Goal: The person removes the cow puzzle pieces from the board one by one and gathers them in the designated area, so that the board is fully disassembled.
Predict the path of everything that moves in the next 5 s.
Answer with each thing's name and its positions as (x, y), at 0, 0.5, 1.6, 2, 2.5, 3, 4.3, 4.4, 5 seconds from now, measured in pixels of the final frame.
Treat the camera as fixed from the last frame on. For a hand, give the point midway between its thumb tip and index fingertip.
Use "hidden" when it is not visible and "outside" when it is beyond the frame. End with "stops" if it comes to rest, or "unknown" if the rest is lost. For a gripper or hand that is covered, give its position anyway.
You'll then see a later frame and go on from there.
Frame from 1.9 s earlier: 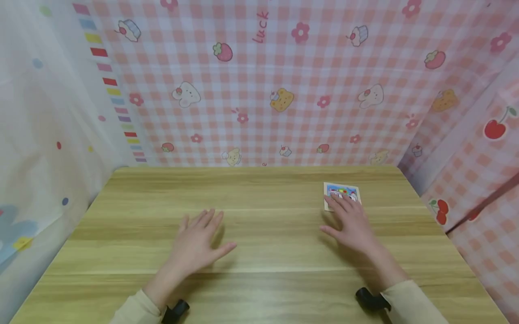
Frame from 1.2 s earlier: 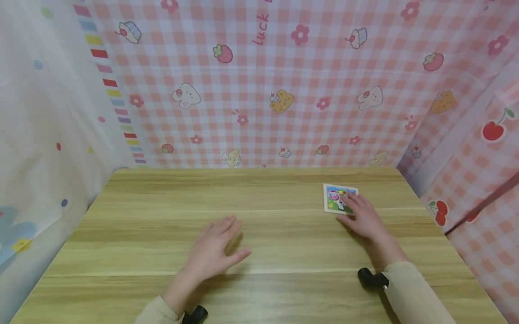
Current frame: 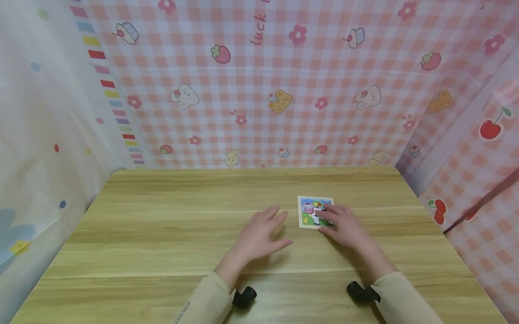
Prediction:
wooden cow puzzle board: (316, 212) (294, 221) (275, 231) stops
blue and pink puzzle piece: (307, 202) (307, 202) (307, 202) (307, 202) (307, 202) (307, 202) (262, 218) stops
right hand: (314, 218) (293, 226) (276, 235) (272, 226) (262, 216) stops

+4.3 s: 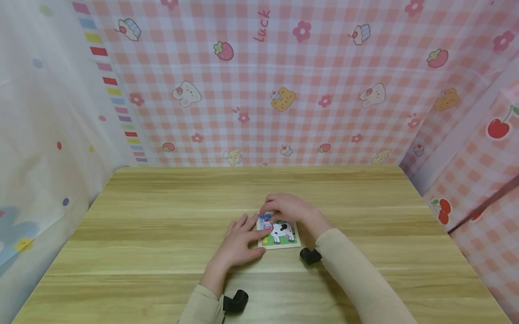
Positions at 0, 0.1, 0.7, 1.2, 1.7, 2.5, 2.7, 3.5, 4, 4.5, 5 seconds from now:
blue and pink puzzle piece: (266, 219) (266, 219) (267, 219) (267, 219) (266, 218) (281, 213) (293, 213) (330, 213) (336, 212) stops
right hand: (262, 217) (262, 217) (262, 217) (263, 216) (261, 213) (276, 209) (288, 209) (323, 206) (327, 205) stops

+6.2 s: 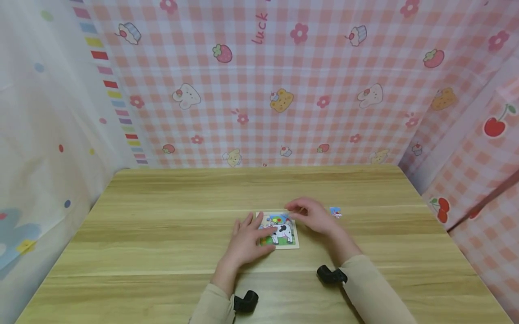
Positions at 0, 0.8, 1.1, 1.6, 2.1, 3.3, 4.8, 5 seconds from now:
puzzle piece with yellow and red spots: (277, 219) (277, 219) (274, 217) (274, 217) (274, 217) (275, 217) (305, 215) (318, 214)
right hand: (285, 210) (268, 216) (268, 217) (267, 218) (268, 218) (269, 214) (299, 210) (311, 209)

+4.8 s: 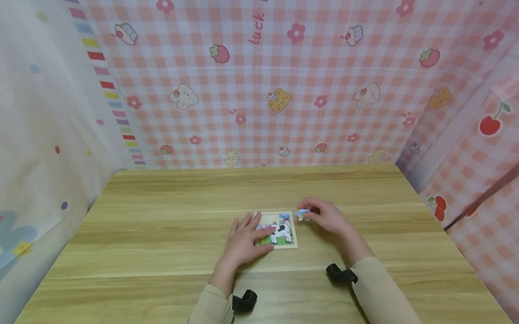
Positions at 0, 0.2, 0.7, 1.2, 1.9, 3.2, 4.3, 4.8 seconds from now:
puzzle piece with yellow and red spots: (303, 214) (317, 214) (340, 212) (348, 212) stops
right hand: (297, 209) (310, 209) (332, 207) (340, 206) (340, 205) (339, 199) (286, 212) (279, 217)

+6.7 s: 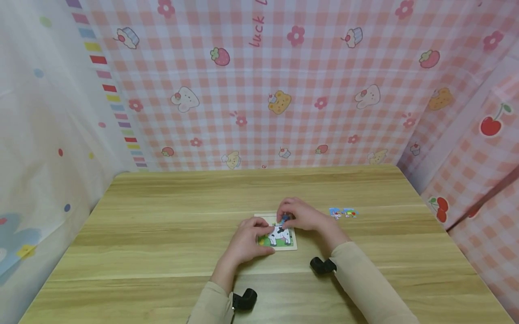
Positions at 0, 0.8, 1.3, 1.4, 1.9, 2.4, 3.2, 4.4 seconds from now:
blue puzzle piece with red-roofed house: (285, 220) (285, 218) (287, 218) (290, 218) (309, 219) (335, 218) (361, 215) (364, 214)
right hand: (278, 221) (278, 216) (280, 214) (282, 214) (302, 215) (327, 213) (352, 208) (356, 207)

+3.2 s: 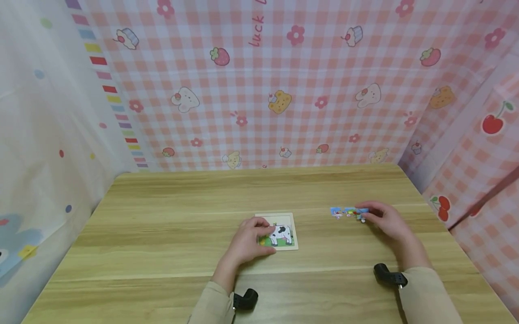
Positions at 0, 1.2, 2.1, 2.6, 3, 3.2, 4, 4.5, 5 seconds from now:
right hand: (353, 208) (357, 206) (363, 202) (345, 205) (320, 209) (309, 212) (273, 222) (266, 223) (264, 226)

